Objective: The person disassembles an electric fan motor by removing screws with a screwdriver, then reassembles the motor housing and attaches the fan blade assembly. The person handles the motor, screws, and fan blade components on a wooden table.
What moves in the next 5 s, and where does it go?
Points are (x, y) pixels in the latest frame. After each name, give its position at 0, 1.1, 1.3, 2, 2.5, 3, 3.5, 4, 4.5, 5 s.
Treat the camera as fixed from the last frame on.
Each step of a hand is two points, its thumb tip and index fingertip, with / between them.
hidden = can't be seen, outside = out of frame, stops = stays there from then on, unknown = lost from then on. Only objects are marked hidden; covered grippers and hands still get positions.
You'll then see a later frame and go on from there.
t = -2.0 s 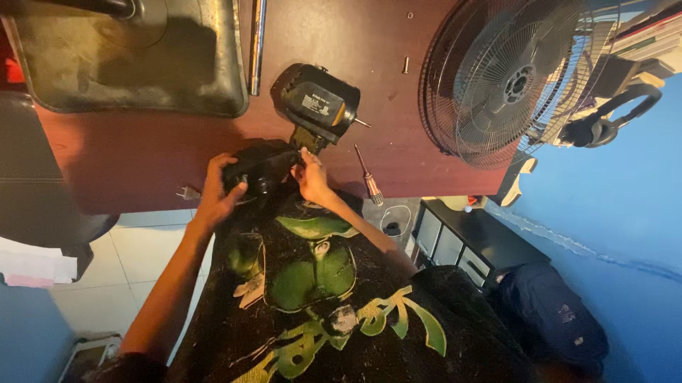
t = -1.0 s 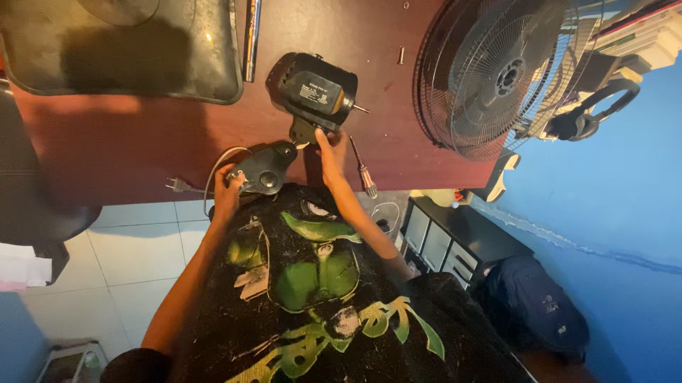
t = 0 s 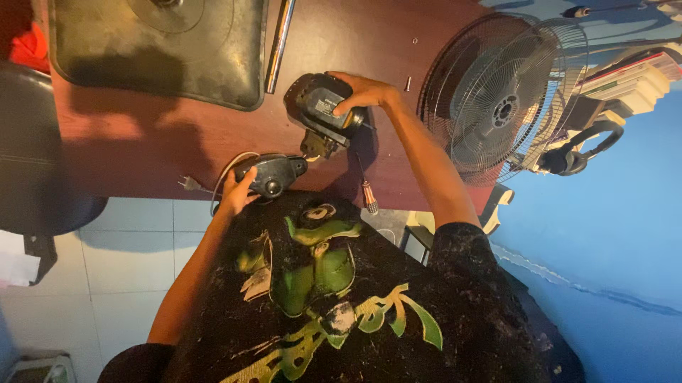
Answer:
black fan motor housing: (325, 107) (412, 224) (406, 244) (443, 243) (469, 253) (502, 262) (480, 257) (452, 277) (446, 238) (441, 230)
black fan switch housing with cord: (270, 174) (214, 177) (210, 186) (243, 183) (264, 208) (293, 202) (278, 177) (270, 181) (299, 218) (293, 214)
left hand: (253, 170)/(246, 165) (159, 211)/(168, 140) (149, 213)/(143, 129) (188, 175)/(215, 154) (237, 191)/(284, 179) (280, 245)/(272, 170) (284, 208)/(254, 190) (266, 193)/(242, 204) (296, 251)/(278, 191) (291, 240)/(294, 191)
right hand: (338, 117)/(329, 74) (448, 220)/(467, 200) (476, 246)/(446, 196) (482, 236)/(513, 232) (485, 236)/(529, 225) (514, 249)/(563, 230) (510, 264)/(553, 234) (473, 325)/(528, 257) (448, 282)/(503, 210) (449, 278)/(492, 198)

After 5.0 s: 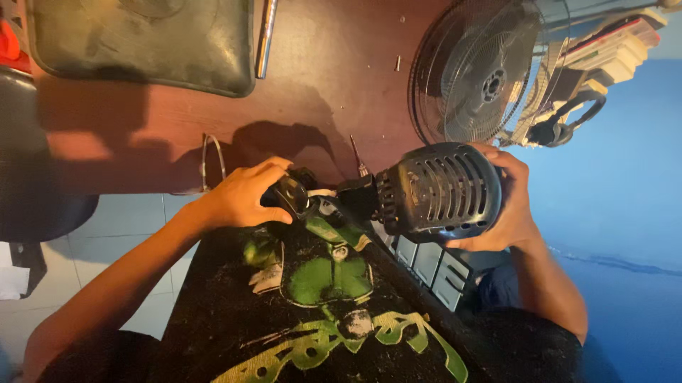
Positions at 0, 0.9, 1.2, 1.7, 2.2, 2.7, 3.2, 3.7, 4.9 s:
black fan motor housing: (440, 194) (455, 216) (421, 219) (415, 206) (422, 250) (413, 219) (430, 215) (415, 247) (398, 249)
black fan switch housing with cord: (289, 194) (294, 212) (293, 210) (291, 218) (292, 231) (294, 216) (300, 205) (313, 226) (307, 231)
left hand: (289, 219)/(288, 171) (282, 234)/(298, 217) (292, 233)/(293, 207) (299, 245)/(300, 220) (296, 257)/(295, 212) (301, 238)/(301, 196) (312, 234)/(317, 187) (314, 252)/(321, 207) (310, 250)/(310, 212)
right hand: (450, 242)/(489, 155) (467, 253)/(512, 167) (440, 257)/(465, 173) (441, 257)/(456, 160) (457, 251)/(466, 226) (445, 251)/(451, 175) (465, 246)/(464, 182) (463, 265)/(448, 223) (431, 267)/(420, 220)

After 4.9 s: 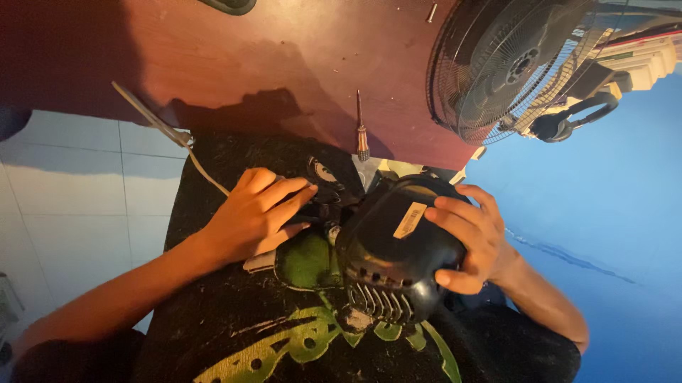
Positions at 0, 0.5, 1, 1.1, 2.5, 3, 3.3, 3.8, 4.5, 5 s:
black fan motor housing: (403, 248) (397, 261) (393, 240) (396, 228) (372, 229) (389, 82) (376, 59) (366, 60) stops
black fan switch housing with cord: (304, 210) (305, 211) (294, 198) (287, 191) (290, 196) (294, 162) (292, 160) (285, 159) (296, 173) (295, 173)
left hand: (304, 230)/(311, 190) (301, 230)/(312, 187) (298, 223)/(300, 166) (290, 214)/(294, 173) (296, 219)/(293, 172) (311, 163)/(315, 113) (308, 157)/(310, 119) (294, 156)/(290, 93) (316, 165)/(315, 92) (319, 165)/(305, 115)
right hand: (435, 273)/(433, 222) (428, 290)/(428, 257) (424, 264)/(424, 244) (423, 256)/(436, 238) (394, 249)/(403, 235) (418, 131)/(424, 16) (410, 98)/outside (392, 95)/outside (399, 104)/outside (399, 97)/outside

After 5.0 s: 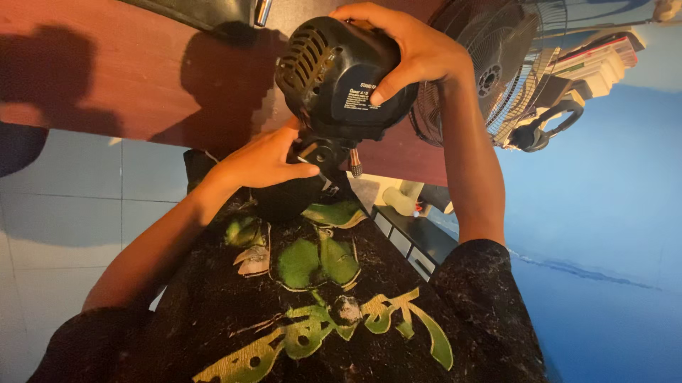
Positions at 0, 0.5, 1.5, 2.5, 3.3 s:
black fan motor housing: (345, 80) (345, 79) (335, 78) (308, 70) (303, 68)
black fan switch housing with cord: (290, 185) (288, 184) (287, 185) (275, 181) (270, 184)
small metal bolt: hidden hidden hidden (403, 55) (301, 158)
left hand: (311, 175)/(297, 135) (313, 135)/(313, 128) (311, 129)/(321, 122) (296, 132)/(302, 125) (292, 129)/(288, 136)
right hand: (375, 104)/(337, 21) (373, 104)/(334, 21) (360, 101)/(321, 12) (401, 54)/(407, 38) (312, 164)/(307, 156)

